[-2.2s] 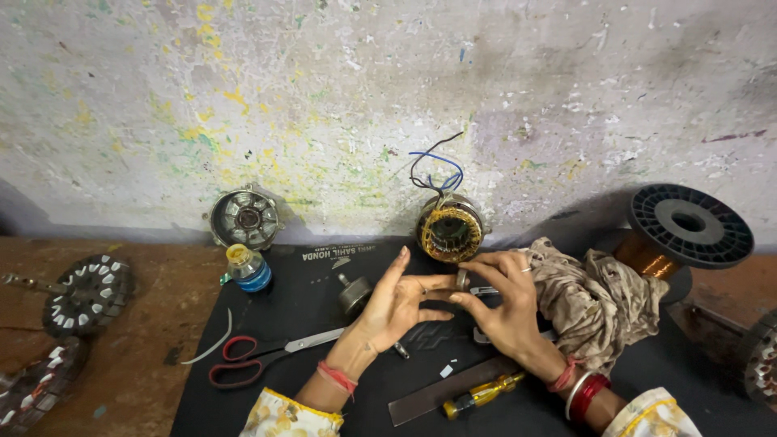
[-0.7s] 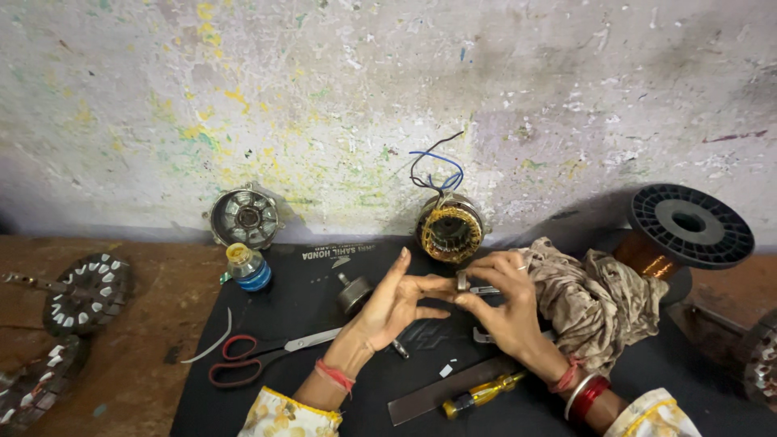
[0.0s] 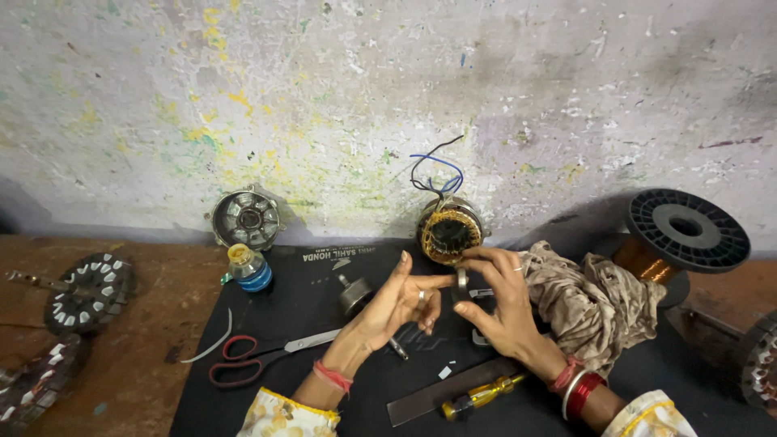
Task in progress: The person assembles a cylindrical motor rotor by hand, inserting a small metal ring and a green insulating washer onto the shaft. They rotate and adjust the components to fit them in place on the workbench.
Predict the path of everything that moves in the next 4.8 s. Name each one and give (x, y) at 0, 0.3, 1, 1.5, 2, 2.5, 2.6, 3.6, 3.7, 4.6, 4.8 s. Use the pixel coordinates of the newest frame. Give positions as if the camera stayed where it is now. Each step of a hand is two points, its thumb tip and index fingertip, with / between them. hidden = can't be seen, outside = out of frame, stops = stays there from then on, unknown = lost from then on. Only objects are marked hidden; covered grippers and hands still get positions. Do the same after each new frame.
small metal ring bearing: (463, 280) (446, 261) (455, 279) (466, 279) (462, 278) (460, 278) (461, 278) (427, 314) stops
left hand: (401, 254)/(454, 283) (385, 243)/(445, 266) (394, 250)/(451, 283) (439, 292)/(458, 281) (421, 279)/(455, 281) (416, 275)/(453, 278) (418, 276)/(452, 279) (416, 268)/(411, 244) (413, 267)/(410, 242) (414, 272)/(409, 240) (426, 276)/(419, 253)
right hand: (452, 307)/(464, 266) (450, 310)/(471, 272) (451, 302)/(460, 263) (466, 287)/(462, 268) (462, 290)/(461, 267) (458, 294)/(463, 267) (458, 292)/(463, 267) (428, 334)/(430, 306) (428, 334)/(430, 308) (490, 260)/(494, 243) (505, 244)/(500, 237)

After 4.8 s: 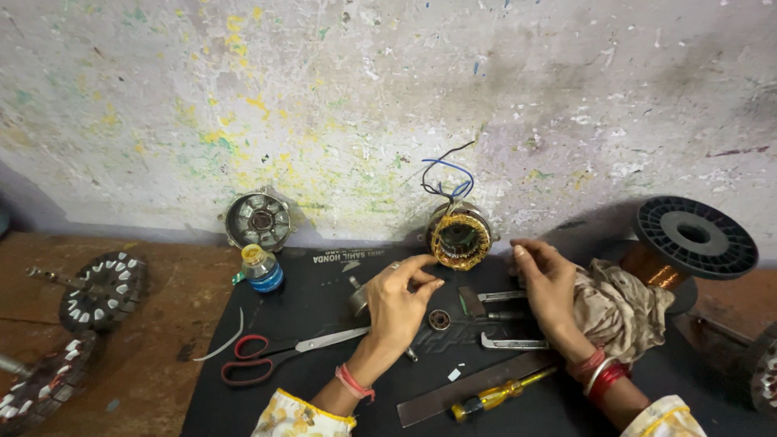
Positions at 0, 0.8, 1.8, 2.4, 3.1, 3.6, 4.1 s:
small metal ring bearing: (439, 319) hidden (445, 313) (458, 298) (464, 305) (487, 285) (466, 302)
crumpled beige cloth rag: (612, 312) (612, 312) (620, 312) (589, 318) (584, 319) (590, 322) (589, 316)
left hand: (440, 282)/(433, 259) (450, 322)/(453, 290) (451, 327)/(453, 296) (448, 294)/(460, 287) (459, 307)/(455, 261) (479, 273)/(463, 236) (463, 310)/(462, 289)
right hand: (517, 251)/(512, 244) (494, 277)/(489, 267) (520, 281)/(530, 278) (470, 297)/(468, 289) (475, 302)/(470, 288) (473, 305)/(474, 294) (476, 304)/(470, 287)

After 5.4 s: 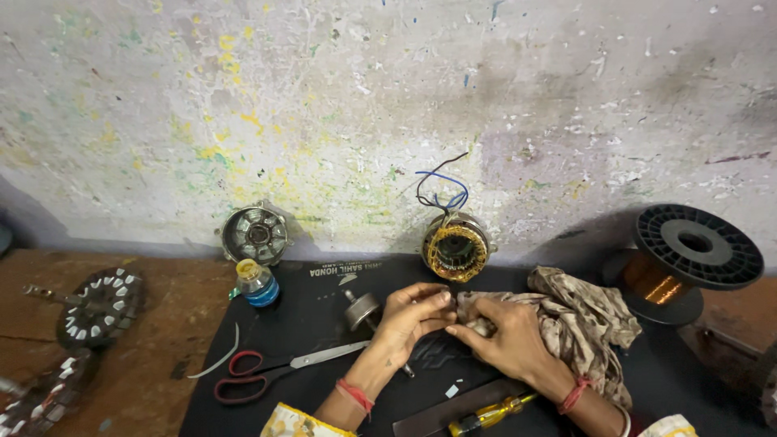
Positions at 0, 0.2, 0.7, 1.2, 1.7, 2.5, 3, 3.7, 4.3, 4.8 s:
small metal ring bearing: (455, 308) (451, 307) (463, 304) (474, 300) hidden hidden hidden (484, 331) stops
crumpled beige cloth rag: (577, 325) (575, 326) (577, 324) (578, 325) (550, 326) (600, 326) (616, 347) (643, 345) stops
left hand: (442, 296)/(446, 291) (444, 295)/(448, 300) (455, 305)/(459, 303) (457, 302)/(441, 287) (435, 283)/(429, 272) (451, 297)/(441, 299) (461, 323)/(461, 311) (428, 274)/(407, 248) (432, 240)/(414, 221) (438, 267)/(400, 227)
right hand: (454, 331)/(471, 320) (465, 318)/(481, 322) (454, 331)/(460, 289) (465, 314)/(473, 287) (504, 284)/(510, 264) (587, 263)/(604, 254) (570, 277)/(592, 248) (501, 252)/(497, 245) (489, 240)/(485, 230) (483, 250)/(488, 236)

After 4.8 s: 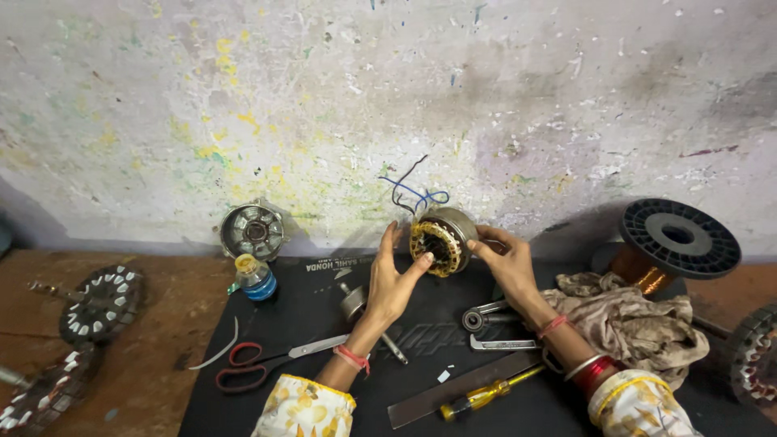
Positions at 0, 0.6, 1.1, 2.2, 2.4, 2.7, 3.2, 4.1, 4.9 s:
cylindrical metal rotor with shaft: (354, 303) (354, 303) (350, 305) (392, 259) (409, 259) (407, 258) (417, 262) (437, 309) (429, 305)
small green sandpaper strip: (498, 291) (498, 291) (498, 291) (498, 291) (498, 291) (498, 291) (498, 291) (497, 289) (479, 260)
left hand: (429, 257)/(393, 221) (421, 248)/(391, 215) (391, 289)/(353, 307) (413, 267)/(391, 240) (412, 268)/(409, 236) (422, 272)/(407, 226) (443, 281)/(414, 217) (448, 336)/(445, 268) (395, 320)/(393, 304)
right hand: (472, 242)/(477, 230) (486, 229)/(476, 225) (431, 298)/(435, 291) (410, 320)/(420, 318) (416, 311)/(424, 310) (424, 304)/(426, 296) (449, 274)/(448, 263) (504, 285)/(499, 278) (487, 263)/(485, 257)

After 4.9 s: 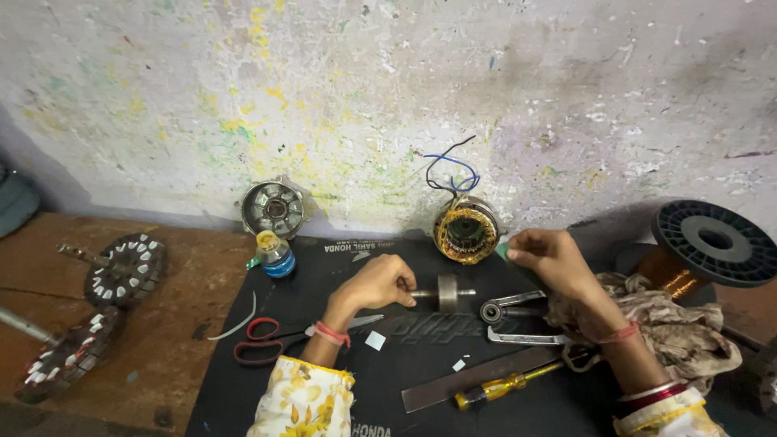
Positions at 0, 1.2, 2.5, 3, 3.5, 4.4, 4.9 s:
cylindrical metal rotor with shaft: (447, 293) (430, 285) (399, 272) (405, 273) (400, 275) (416, 289) (416, 297)
small green sandpaper strip: (503, 250) (467, 286) (444, 314) (442, 313) (448, 293) (437, 296) (435, 309)
left hand: (411, 305)/(410, 289) (414, 260)/(415, 255) (398, 237)/(407, 233) (405, 271)/(409, 262) (394, 241)/(404, 254) (420, 263)/(418, 274) (395, 253)/(420, 278)
right hand: (510, 253)/(508, 247) (472, 274)/(463, 266) (441, 301)/(437, 284) (441, 314)/(434, 283) (450, 286)/(447, 275) (443, 287)/(437, 277) (427, 294)/(427, 286)

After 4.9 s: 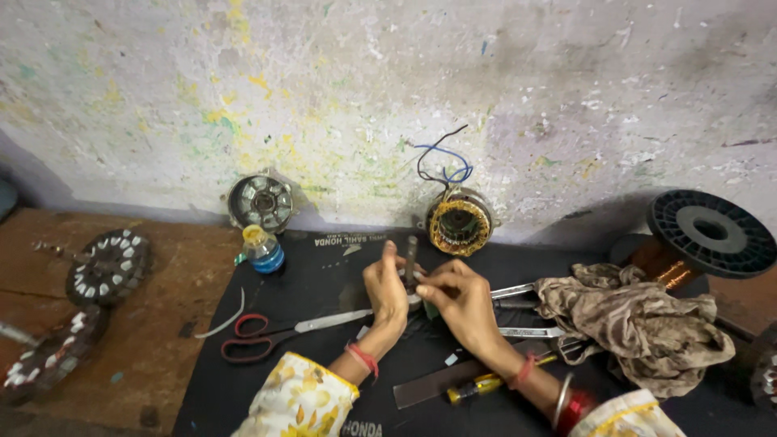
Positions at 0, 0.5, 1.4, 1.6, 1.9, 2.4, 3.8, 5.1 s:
cylindrical metal rotor with shaft: (410, 289) (411, 294) (413, 291) (399, 275) (377, 257) (365, 282) (408, 282) (404, 282)
small green sandpaper strip: (429, 301) (424, 289) (430, 286) (440, 278) (437, 290) (446, 286) (423, 287) (414, 291)
left hand: (388, 244)/(414, 270) (382, 246)/(405, 260) (383, 246)/(404, 255) (363, 242)/(395, 251) (341, 228)/(376, 239) (373, 303)/(375, 295) (424, 314)/(419, 274) (421, 312)/(419, 280)
right hand: (421, 286)/(421, 278) (421, 281)/(419, 272) (429, 278)/(426, 274) (443, 267)/(435, 263) (439, 279)/(432, 275) (452, 272)/(447, 266) (430, 283)/(427, 267) (416, 286)/(417, 271)

